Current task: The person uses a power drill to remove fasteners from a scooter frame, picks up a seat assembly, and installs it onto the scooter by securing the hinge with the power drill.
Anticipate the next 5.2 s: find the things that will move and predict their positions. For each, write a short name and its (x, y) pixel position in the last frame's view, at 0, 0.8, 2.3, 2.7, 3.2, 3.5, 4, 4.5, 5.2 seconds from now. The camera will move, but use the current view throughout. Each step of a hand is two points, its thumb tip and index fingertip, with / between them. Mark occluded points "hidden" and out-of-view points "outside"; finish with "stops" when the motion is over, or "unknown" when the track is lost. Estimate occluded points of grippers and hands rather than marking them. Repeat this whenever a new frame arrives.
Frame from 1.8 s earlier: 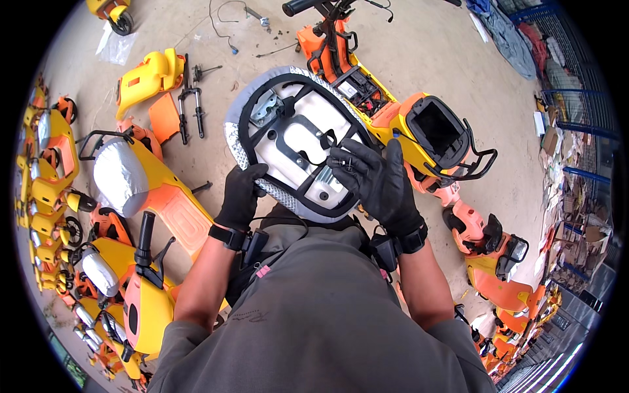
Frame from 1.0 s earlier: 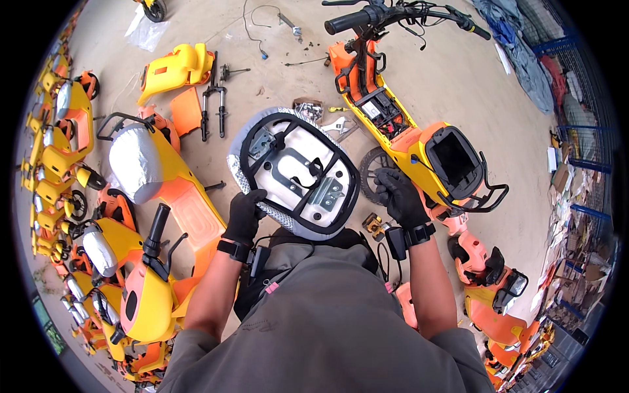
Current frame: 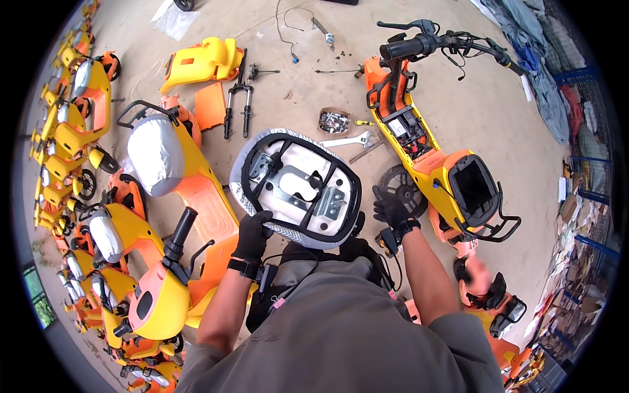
grey scooter seat with metal hinge: (296, 188) (449, 215) (490, 212) (516, 206) (502, 211) (465, 180) (445, 150) (449, 132) (458, 123)
left hand: (268, 219)/(272, 218) (414, 189)/(399, 181) (460, 160)/(459, 142) (495, 205)/(519, 175) (484, 177)/(483, 164) (456, 152)/(447, 149) (452, 136)/(449, 130) (457, 118)/(450, 112) (471, 117)/(467, 110)
right hand: (376, 189)/(374, 193) (455, 269)/(455, 262) (512, 242)/(523, 235) (523, 217)/(536, 196) (533, 197)/(545, 180) (458, 224)/(456, 222) (437, 179)/(438, 182) (446, 172)/(448, 173) (449, 162)/(452, 171)

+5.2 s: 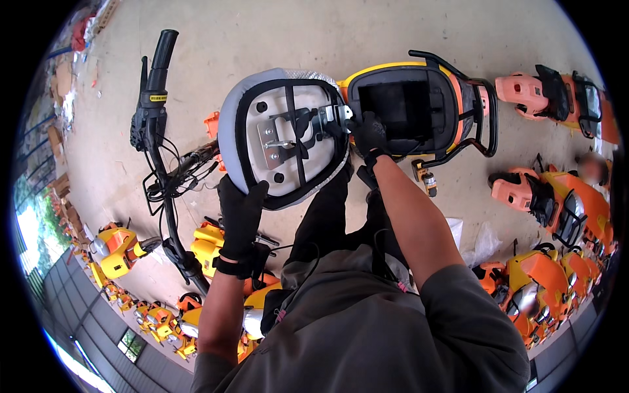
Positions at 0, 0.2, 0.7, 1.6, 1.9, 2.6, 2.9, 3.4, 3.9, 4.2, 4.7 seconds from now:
grey scooter seat with metal hinge: (285, 138) (286, 137) (292, 140) (292, 125) (288, 128) (287, 136) (286, 139) (283, 138) (272, 138) (266, 137) (275, 133)
left hand: (263, 185)/(255, 173) (266, 182)/(252, 173) (284, 187)/(261, 184) (289, 177)/(263, 171) (282, 179)/(272, 169) (266, 184)/(255, 162) (267, 191)/(251, 171) (264, 187)/(252, 165) (348, 173)/(355, 159) (362, 132)/(363, 131) (343, 115)/(344, 114)

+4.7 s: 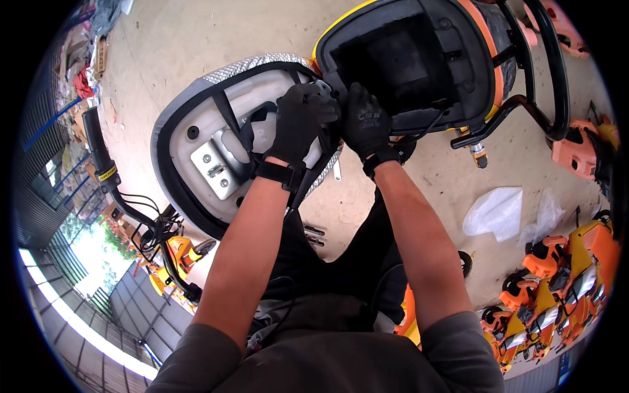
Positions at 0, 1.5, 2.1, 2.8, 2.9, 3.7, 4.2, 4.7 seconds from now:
right hand: (339, 103)/(356, 89) (336, 104)/(356, 88) (337, 104)/(357, 87) (336, 104)/(354, 85) (337, 105)/(355, 86) (318, 146)/(318, 137) (307, 158)/(310, 145) (308, 157)/(309, 147)

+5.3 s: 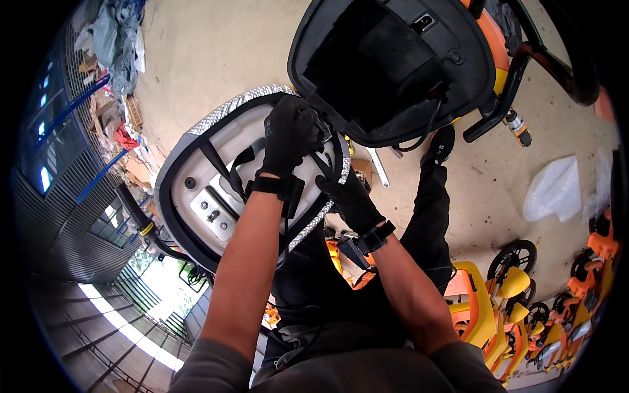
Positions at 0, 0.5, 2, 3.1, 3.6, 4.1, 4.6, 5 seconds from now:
right hand: (320, 181)/(323, 171) (320, 184)/(322, 170) (320, 186)/(320, 164) (317, 193)/(328, 155) (318, 187)/(319, 161) (318, 186)/(320, 159) (318, 189)/(322, 159) (320, 186)/(319, 169)

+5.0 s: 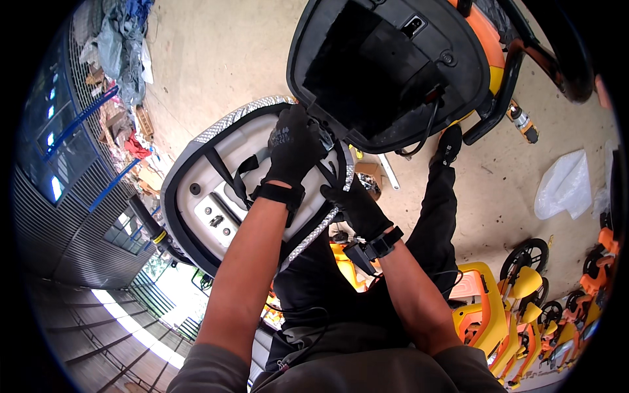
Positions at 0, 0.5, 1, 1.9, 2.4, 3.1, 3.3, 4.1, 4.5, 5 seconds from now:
left hand: (316, 126)/(307, 118) (323, 138)/(325, 128) (319, 140)/(321, 136) (324, 141)/(323, 141) (329, 138)/(325, 141) (325, 139)/(319, 145) (324, 140)/(317, 148) (325, 139)/(319, 141) (320, 143)/(317, 143) (328, 140)/(317, 140)

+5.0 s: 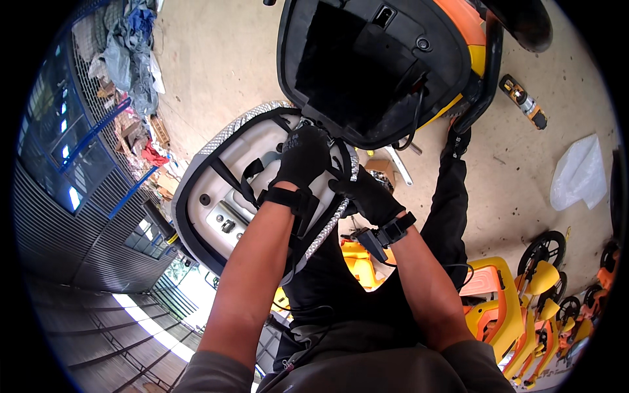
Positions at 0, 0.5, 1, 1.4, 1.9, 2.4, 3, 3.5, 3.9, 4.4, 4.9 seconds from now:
left hand: (328, 140)/(318, 140) (325, 140)/(319, 139) (326, 139)/(318, 142) (327, 139)/(319, 145) (326, 143)/(322, 143) (329, 140)/(322, 145) (328, 143)/(321, 138) (327, 141)/(321, 142) (327, 141)/(320, 143) (197, 207)/(181, 181) (214, 260)/(227, 245)

